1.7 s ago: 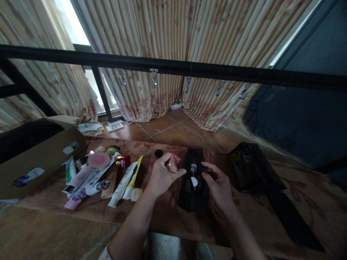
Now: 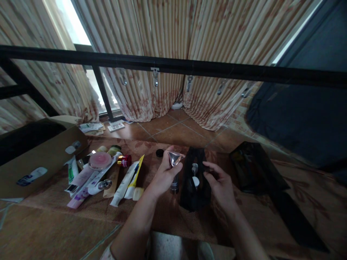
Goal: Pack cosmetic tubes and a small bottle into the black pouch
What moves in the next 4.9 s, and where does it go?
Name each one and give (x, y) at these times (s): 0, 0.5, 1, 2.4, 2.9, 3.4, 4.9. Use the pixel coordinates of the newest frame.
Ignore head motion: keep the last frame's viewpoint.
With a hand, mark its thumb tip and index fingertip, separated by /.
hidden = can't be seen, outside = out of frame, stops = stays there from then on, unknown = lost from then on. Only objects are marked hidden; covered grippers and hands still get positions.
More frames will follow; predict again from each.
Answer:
silver cosmetic tube: (175, 167) (175, 166) (172, 172) (179, 173) (179, 171) (173, 167) (165, 157)
left hand: (182, 164)/(175, 148) (186, 167)/(182, 155) (182, 164)/(177, 163) (181, 182)/(181, 178) (182, 182)/(182, 178) (176, 164)/(175, 163) (160, 151)/(168, 152)

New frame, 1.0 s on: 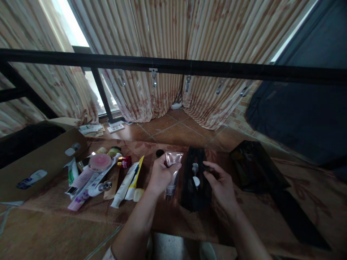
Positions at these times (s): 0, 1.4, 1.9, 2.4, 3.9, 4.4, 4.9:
silver cosmetic tube: (172, 173) (180, 173) (179, 172) (173, 167) (165, 157) (167, 155) (170, 157)
left hand: (182, 165)/(177, 164) (181, 182)/(181, 179) (182, 182)/(182, 178) (176, 164)/(176, 164) (160, 152)/(168, 153) (163, 150)/(172, 152) (167, 152)/(171, 157)

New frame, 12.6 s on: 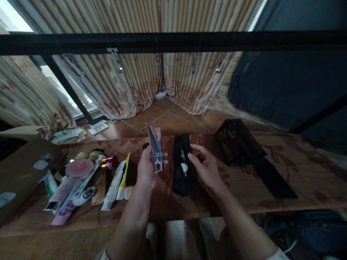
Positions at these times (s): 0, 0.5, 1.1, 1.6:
silver cosmetic tube: (157, 148) (155, 148) (155, 149) (157, 161)
left hand: (153, 146)/(161, 148) (157, 148)/(153, 152) (159, 153)/(155, 151) (158, 152)/(156, 151)

